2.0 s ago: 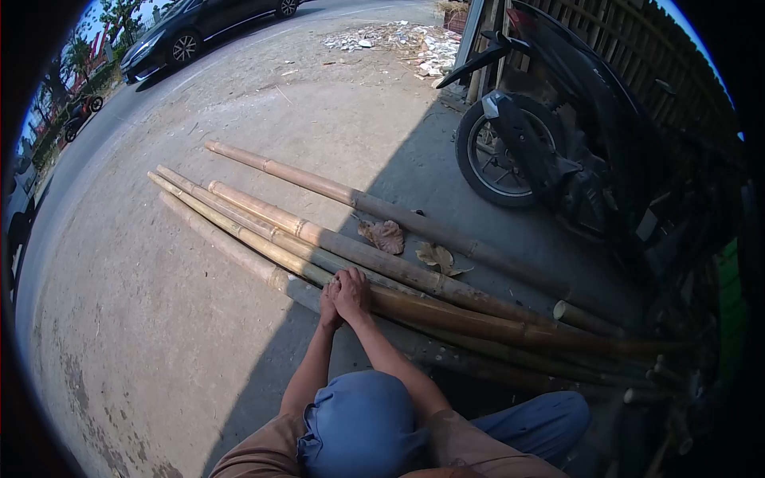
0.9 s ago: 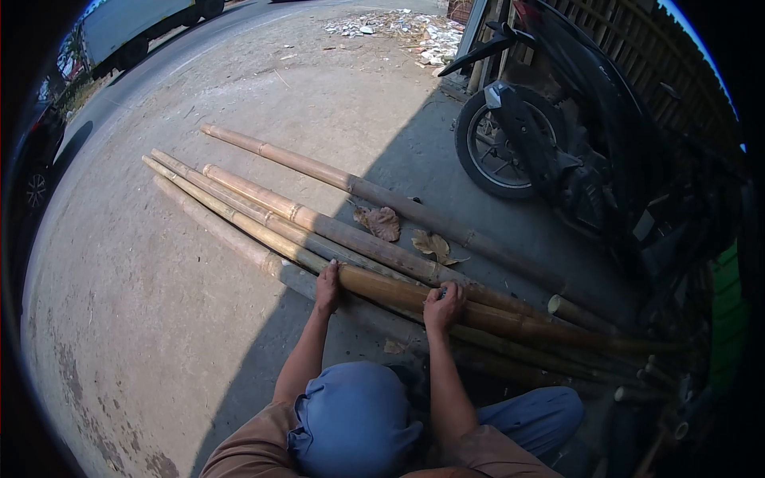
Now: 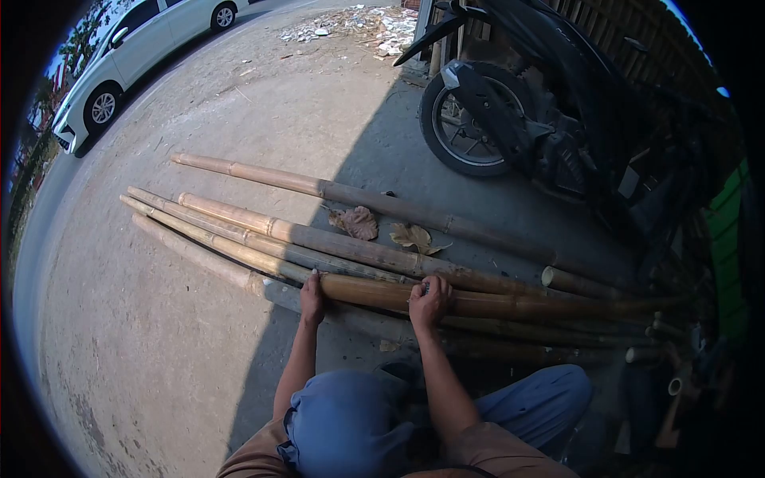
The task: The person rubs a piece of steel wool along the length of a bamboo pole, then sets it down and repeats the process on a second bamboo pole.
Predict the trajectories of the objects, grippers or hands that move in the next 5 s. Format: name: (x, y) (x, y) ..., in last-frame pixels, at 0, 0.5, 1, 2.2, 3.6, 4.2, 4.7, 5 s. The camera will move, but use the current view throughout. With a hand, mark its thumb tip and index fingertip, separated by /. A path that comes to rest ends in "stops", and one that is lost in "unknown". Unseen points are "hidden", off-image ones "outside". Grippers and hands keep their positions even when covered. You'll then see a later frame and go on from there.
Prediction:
wad of steel wool: (426, 287) (453, 288) (477, 289) (445, 290) (464, 293) (452, 289) (442, 287) (460, 288)
right hand: (423, 287)/(427, 283) (353, 280)/(355, 277) (475, 286)/(481, 283) (442, 289)/(447, 285) (462, 290)/(466, 284) (346, 287)/(349, 281) (441, 285)/(444, 283) (348, 285)/(352, 280)

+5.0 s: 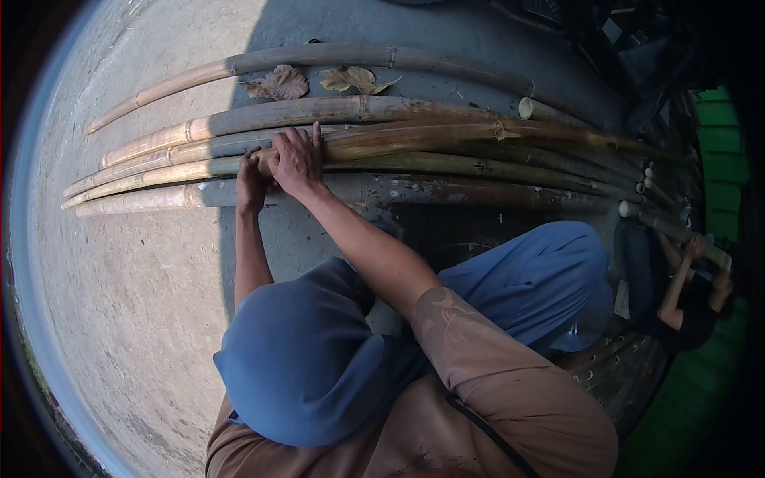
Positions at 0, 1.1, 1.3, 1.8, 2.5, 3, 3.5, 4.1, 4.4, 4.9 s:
thick golden-brown bamboo pole: (448, 131) (464, 139) (466, 134) (471, 140) (468, 139) (465, 139) (448, 145) (448, 147) (434, 154) (406, 165)
wad of steel wool: (416, 122) (490, 121) (397, 126) (432, 122) hidden hidden (477, 133) (479, 140) (481, 144) (258, 181)
left hand: (247, 155)/(263, 149) (246, 155)/(265, 152) (257, 156)/(269, 153) (254, 154)/(268, 163) (256, 161)/(270, 164) (255, 155)/(268, 152) (252, 156)/(263, 151) (247, 159)/(260, 158) (249, 164)/(259, 165) (248, 176)/(255, 173)
right hand: (275, 153)/(278, 146) (486, 116)/(490, 115) (395, 123)/(400, 119) (430, 119)/(435, 118) (323, 144)/(328, 141) (306, 142)/(313, 136) (473, 127)/(477, 126) (278, 157)/(280, 149) (489, 125)/(494, 124) (263, 181)/(262, 173)

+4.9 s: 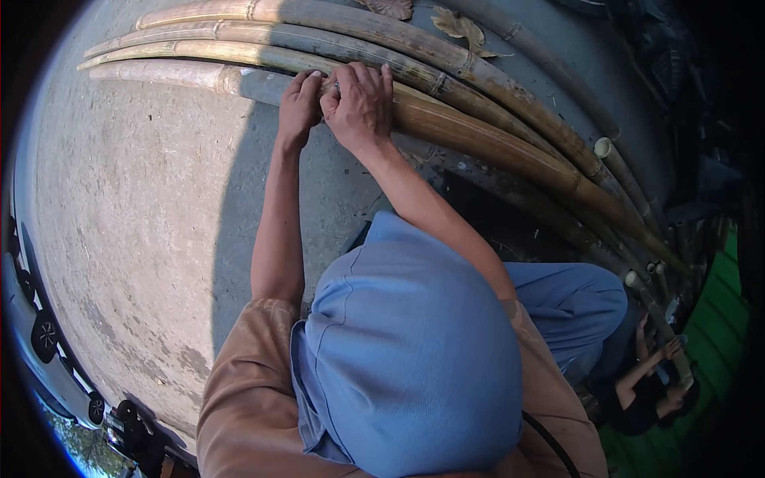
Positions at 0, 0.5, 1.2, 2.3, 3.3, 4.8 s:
thick golden-brown bamboo pole: (508, 149) (502, 143) (510, 146) (517, 133) (504, 129) (517, 139)
wad of steel wool: (333, 87) (537, 150) (565, 170) (508, 138) (551, 158) hidden
left hand: (318, 76)/(325, 77) (332, 119)/(333, 71) (337, 70)/(334, 72) (332, 56)/(338, 62) (335, 56)/(341, 64) (347, 67)/(350, 63)
right hand: (341, 89)/(344, 80) (540, 144)/(545, 139) (574, 159)/(577, 161) (488, 142)/(496, 113) (565, 149)/(564, 145) (354, 73)/(355, 67)

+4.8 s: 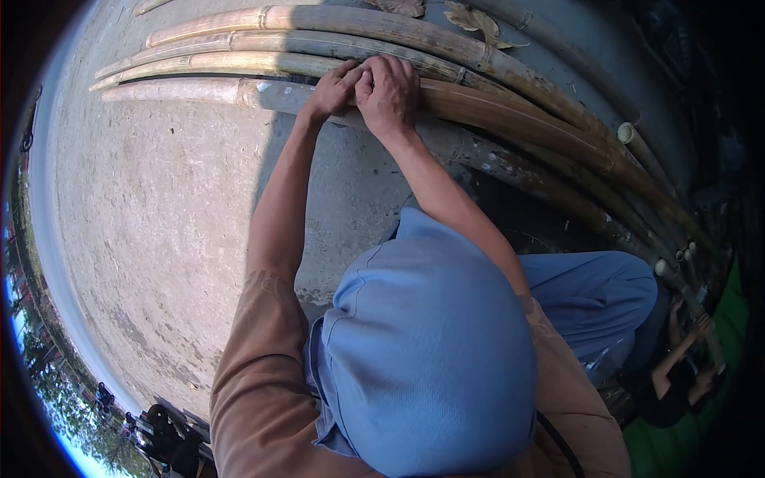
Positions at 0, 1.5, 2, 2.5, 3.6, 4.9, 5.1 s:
thick golden-brown bamboo pole: (538, 129) (512, 108) (508, 106) (504, 104) hidden (497, 101) (507, 108)
wad of steel wool: hidden (646, 164) hidden hidden hidden (598, 135) (464, 91)
left hand: (363, 69)/(366, 64) (353, 100)/(353, 62) unknown
right hand: (371, 74)/(371, 69) (642, 132)/(642, 125) unknown

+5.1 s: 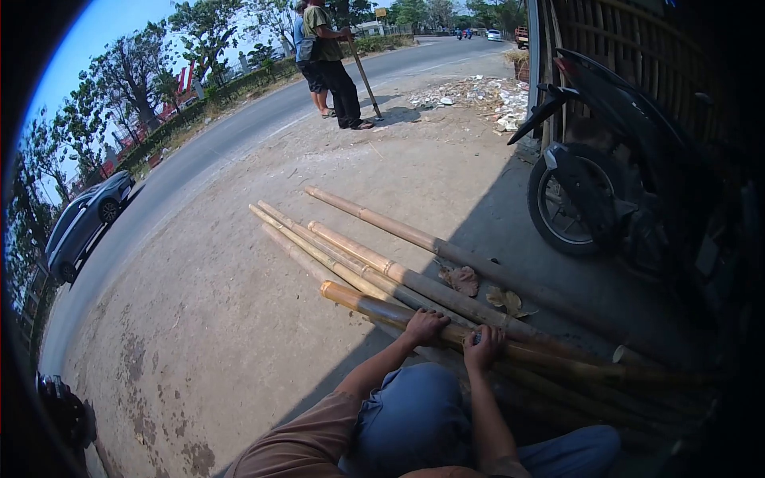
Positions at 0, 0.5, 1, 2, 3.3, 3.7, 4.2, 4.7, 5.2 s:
thick golden-brown bamboo pole: (502, 348) (500, 348) (496, 350) (530, 359) (496, 356) (512, 364) (554, 389) (544, 363) (547, 362)
wad of steel wool: (477, 337) (584, 363) (509, 338) (604, 359) hidden (516, 353) (609, 402) (568, 357) (625, 385)
left hand: (443, 347)/(446, 324) (443, 349)/(446, 326) (442, 350)/(445, 326) (444, 350)/(448, 325) (439, 348)/(443, 328) (441, 365)/(445, 335) (447, 375)/(451, 346) (475, 362)/(481, 332) (480, 358)/(486, 327)
right hand: (483, 335)/(488, 331) (580, 359)/(586, 360) (509, 339)/(516, 334) (599, 354)/(602, 356) (623, 338)/(628, 335) (517, 353)/(520, 351) (602, 396)/(609, 394) (567, 360)/(573, 354) (621, 378)/(627, 374)

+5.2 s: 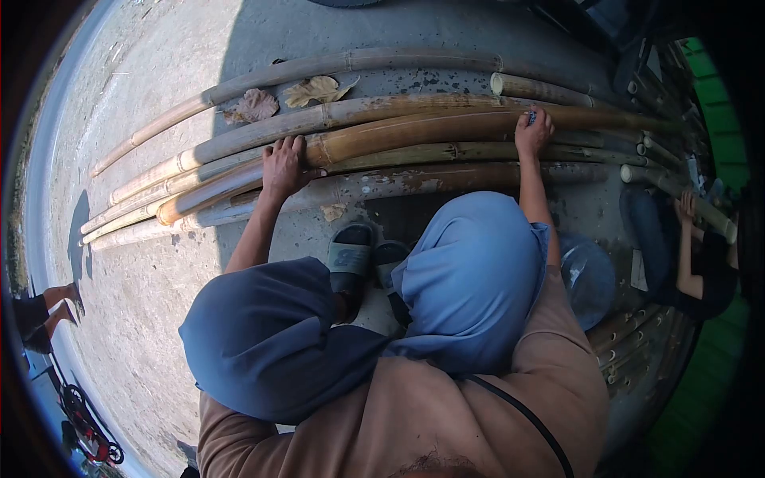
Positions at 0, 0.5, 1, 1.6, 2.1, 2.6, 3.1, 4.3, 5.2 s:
thick golden-brown bamboo pole: (406, 129) (420, 127) (417, 136) (334, 153) (327, 154) (388, 140) (395, 139) (380, 141) (376, 144)
wad of steel wool: (531, 118) (334, 144) (492, 114) (455, 111) (458, 108) (455, 111) (502, 115) (387, 113) (365, 129)
left hand: (321, 173)/(302, 136) (318, 169)/(303, 135) (318, 178)/(304, 145) (307, 184)/(303, 158) (309, 176)/(300, 149) (300, 185)/(285, 153) stops
right hand: (520, 112)/(527, 106) (339, 140)/(343, 128) (487, 109)/(492, 104) (449, 106)/(455, 100) (449, 103)/(453, 98) (446, 108)/(452, 104) (494, 112)/(501, 107) (387, 120)/(390, 116) (369, 132)/(374, 118)

